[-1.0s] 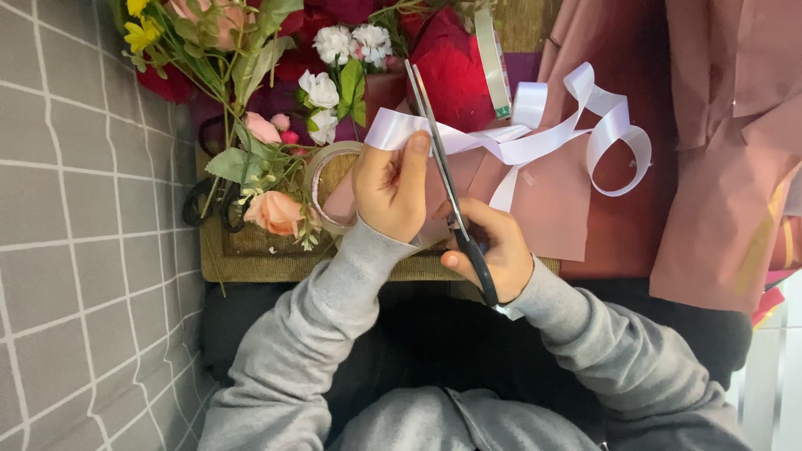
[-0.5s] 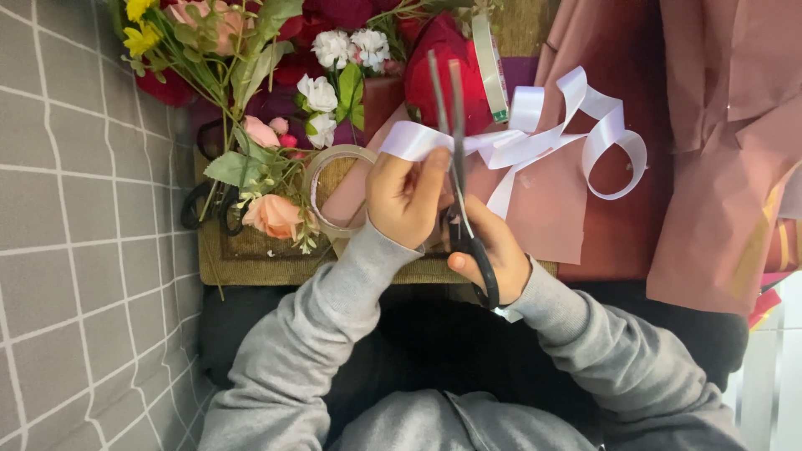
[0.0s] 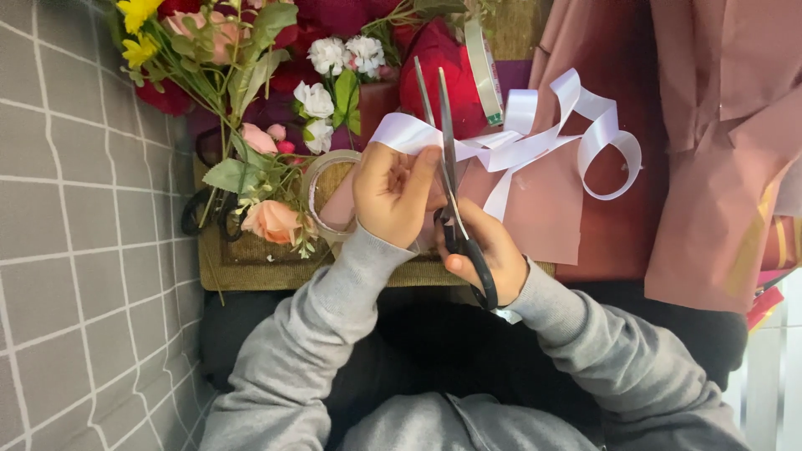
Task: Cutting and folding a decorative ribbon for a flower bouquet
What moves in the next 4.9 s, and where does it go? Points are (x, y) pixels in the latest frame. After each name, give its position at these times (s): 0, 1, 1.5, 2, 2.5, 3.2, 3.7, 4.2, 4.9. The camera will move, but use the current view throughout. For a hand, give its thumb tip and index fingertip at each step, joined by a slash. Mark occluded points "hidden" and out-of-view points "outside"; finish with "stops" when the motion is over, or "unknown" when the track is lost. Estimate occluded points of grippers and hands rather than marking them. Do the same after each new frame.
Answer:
left hand: (432, 152)/(429, 155) (429, 153)/(430, 154) (435, 159)/(429, 145) (430, 163)/(426, 146) (422, 145)/(426, 149) (423, 143)/(420, 135) (424, 139)/(423, 129) (389, 157)/(450, 129) (413, 158)/(437, 156)
right hand: (445, 260)/(428, 221) (449, 262)/(436, 219) (459, 272)/(430, 221) (452, 269)/(434, 226) (446, 269)/(435, 225) (448, 261)/(433, 220) (445, 260)/(434, 220) (475, 276)/(431, 241) (480, 281)/(428, 241)

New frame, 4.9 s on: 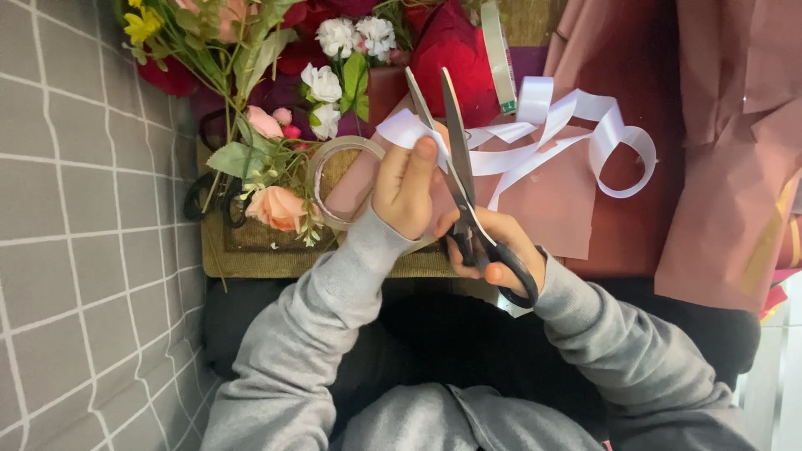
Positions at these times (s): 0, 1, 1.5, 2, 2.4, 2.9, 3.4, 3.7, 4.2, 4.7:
black-handled scissors: (462, 198) (468, 200) (472, 197) (465, 203) (467, 201) (475, 194) (473, 190) (472, 192) (473, 186) (469, 173)
white satin ribbon: (534, 150) (539, 148) (541, 148) (542, 148) (543, 150) (544, 148) (544, 148) (545, 148) (550, 148) (552, 145)
left hand: (426, 147)/(451, 146) (436, 139)/(439, 171) (435, 142)/(440, 175) (423, 124)/(433, 159) (433, 130)/(441, 162) (440, 134)/(448, 178) (446, 143)/(455, 146) (437, 135)/(447, 167) (452, 121)/(456, 154) (456, 125)/(452, 129)
right hand: (492, 274)/(438, 233) (505, 274)/(435, 231) (505, 270)/(446, 236) (497, 268)/(432, 225) (492, 269)/(440, 230) (504, 257)/(444, 211) (502, 254)/(448, 219) (494, 249)/(448, 218) (471, 238)/(447, 207) (444, 230)/(452, 180)

